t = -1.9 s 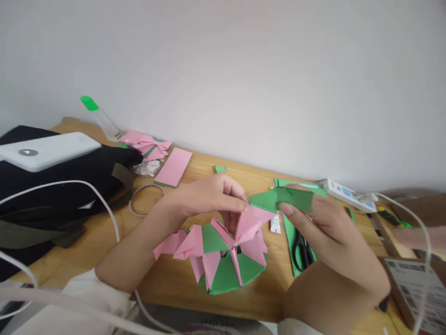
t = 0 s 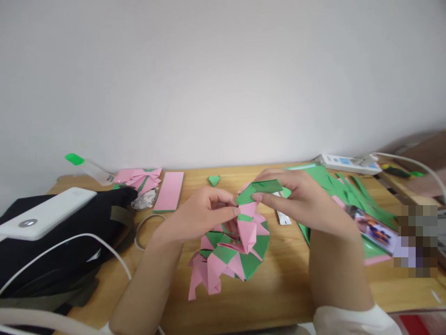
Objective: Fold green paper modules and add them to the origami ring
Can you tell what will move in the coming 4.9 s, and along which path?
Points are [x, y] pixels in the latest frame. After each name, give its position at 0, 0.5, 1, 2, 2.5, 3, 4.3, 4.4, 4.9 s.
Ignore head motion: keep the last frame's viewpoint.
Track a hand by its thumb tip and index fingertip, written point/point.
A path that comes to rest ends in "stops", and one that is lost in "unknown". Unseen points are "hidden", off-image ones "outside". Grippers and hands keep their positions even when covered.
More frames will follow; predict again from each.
pink and green origami ring: [230, 249] [228, 242] [226, 242] [221, 237] [225, 242] [223, 238] [243, 229] [242, 227] [236, 228]
folded green paper module: [256, 190] [251, 190] [249, 192] [256, 224] [256, 239] [251, 229] [278, 200] [278, 201] [255, 216]
left hand: [243, 210]/[240, 226] [238, 209]/[233, 220] [239, 209]/[236, 218] [228, 209]/[243, 217] [227, 219]/[246, 227] [223, 211]/[244, 218] [259, 219]/[253, 216] [256, 211]/[254, 210] [245, 212]/[246, 220]

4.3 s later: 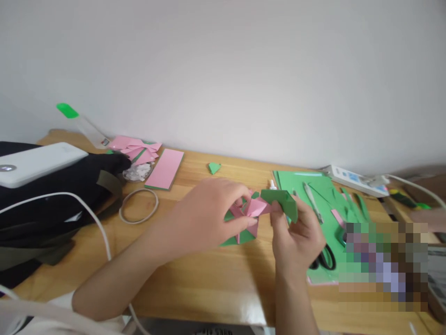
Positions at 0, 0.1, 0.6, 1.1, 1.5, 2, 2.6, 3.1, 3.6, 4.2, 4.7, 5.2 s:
pink and green origami ring: [237, 223] [236, 220] [229, 220] [234, 217] [235, 217] [232, 219] [232, 232] [222, 223] [220, 228] [217, 238] [219, 240] [217, 217]
folded green paper module: [281, 201] [280, 201] [254, 211] [270, 193] [265, 196] [257, 197] [262, 202] [256, 251] [240, 250] [271, 292] outside [231, 275]
left hand: [257, 216]/[251, 211] [256, 207]/[253, 206] [243, 205]/[242, 214] [252, 203]/[249, 203] [243, 196]/[247, 196] [243, 191]/[244, 198] [241, 227]/[244, 225] [228, 269]/[225, 279] [221, 272]/[220, 263] [211, 293]/[224, 283] [219, 293]/[223, 268] [218, 251]/[219, 229]
right hand: [273, 208]/[280, 196] [272, 208]/[282, 193] [256, 226]/[255, 189] [277, 208]/[276, 193] [267, 209]/[262, 193] [264, 210]/[256, 191] [266, 212]/[263, 191] [266, 268]/[261, 247] [250, 256]/[241, 240] [269, 284]/[282, 264] [250, 330]/[237, 326] [238, 270]/[225, 261]

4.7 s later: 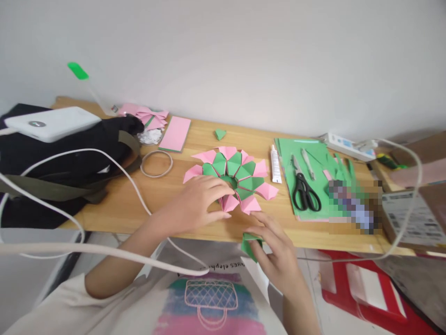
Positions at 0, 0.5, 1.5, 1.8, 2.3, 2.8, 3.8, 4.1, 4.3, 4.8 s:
pink and green origami ring: [230, 181] [227, 165] [223, 163] [224, 161] [225, 162] [224, 171] [223, 172] [223, 171] [222, 169] [221, 165]
folded green paper module: [251, 245] [239, 206] [251, 198] [250, 191] [249, 191] [243, 192] [242, 197] [243, 197] [243, 196] [265, 197]
left hand: [231, 213]/[233, 200] [229, 188]/[229, 175] [219, 181]/[210, 179] [214, 182]/[213, 183] [219, 180]/[220, 187] [222, 193]/[220, 201] [223, 189]/[222, 196] [228, 186]/[223, 193] [236, 187]/[232, 182] [232, 187]/[231, 188]
right hand: [254, 235]/[245, 232] [244, 203]/[234, 197] [233, 189]/[245, 182] [238, 180]/[243, 178] [237, 178]/[243, 178] [238, 181]/[245, 199] [234, 189]/[235, 194] [235, 189]/[236, 194] [236, 189]/[238, 194] [256, 190]/[255, 189]

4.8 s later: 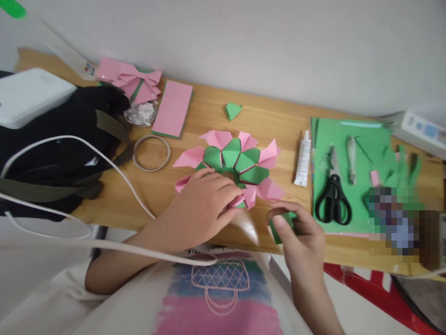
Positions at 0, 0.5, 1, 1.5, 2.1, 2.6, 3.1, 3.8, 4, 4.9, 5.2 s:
folded green paper module: [282, 224] [282, 234] [289, 215] [278, 208] [267, 209] [269, 206] [318, 218] [381, 232] [376, 233] [380, 234] [365, 241]
right hand: [271, 214]/[270, 207] [272, 234]/[272, 213] [270, 210]/[272, 209] [262, 208]/[271, 197] [262, 217]/[268, 202] [263, 209]/[266, 205] [315, 218]/[309, 215] [385, 238]/[395, 222] [378, 236]/[382, 222] [379, 237]/[380, 228] [367, 244]/[361, 237]

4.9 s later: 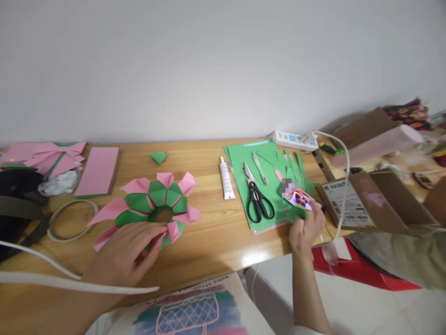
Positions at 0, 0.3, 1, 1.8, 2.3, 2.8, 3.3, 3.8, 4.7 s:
pink and green origami ring: [152, 211] [151, 213] [152, 213] [152, 213] [152, 212] [152, 212] [172, 194] [175, 185] [175, 186]
folded green paper module: [298, 214] [281, 225] [236, 225] [230, 226] [230, 225] [228, 224] [220, 220] [215, 220] [216, 219]
left hand: [161, 237]/[167, 232] [160, 242]/[168, 235] [163, 245]/[169, 237] [160, 243]/[170, 236] [160, 244]/[169, 235] [159, 241]/[170, 233] [177, 222]/[186, 217] [179, 209]/[187, 205] [184, 211]/[188, 206]
right hand: [298, 217]/[296, 210] [282, 227]/[278, 223] [238, 228]/[233, 224] [234, 230]/[229, 227] [234, 229]/[228, 226] [233, 229]/[227, 225] [228, 225]/[222, 223] [224, 222]/[218, 223] [224, 222]/[218, 223]

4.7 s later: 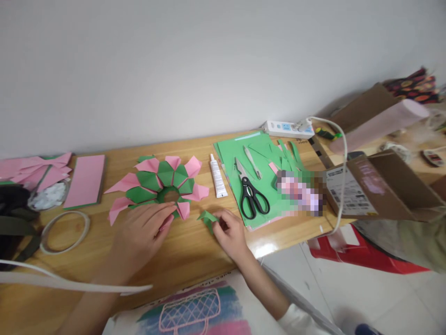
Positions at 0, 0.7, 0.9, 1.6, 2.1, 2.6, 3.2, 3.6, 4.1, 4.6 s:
folded green paper module: [208, 219] [208, 219] [208, 219] [287, 206] [292, 207] [297, 209] [283, 229] [230, 219] [211, 226] [203, 238]
thin roll of tape: [65, 232] [65, 232] [65, 232] [65, 232] [65, 232] [65, 232] [65, 232] [65, 232] [68, 231] [72, 270]
left hand: [170, 215]/[175, 209] [170, 215]/[176, 210] [170, 216]/[176, 211] [168, 216]/[175, 211] [168, 216]/[175, 210] [168, 217]/[175, 211] [154, 244]/[162, 228] [89, 262]/[93, 246] [85, 237]/[93, 230] [46, 301]/[71, 279]
right hand: [216, 221]/[210, 223] [216, 221]/[210, 223] [216, 223]/[209, 224] [287, 202]/[286, 197] [292, 205]/[289, 201] [299, 208]/[295, 205] [287, 224]/[287, 220] [234, 216]/[241, 210] [216, 220]/[223, 222] [213, 226]/[225, 209]

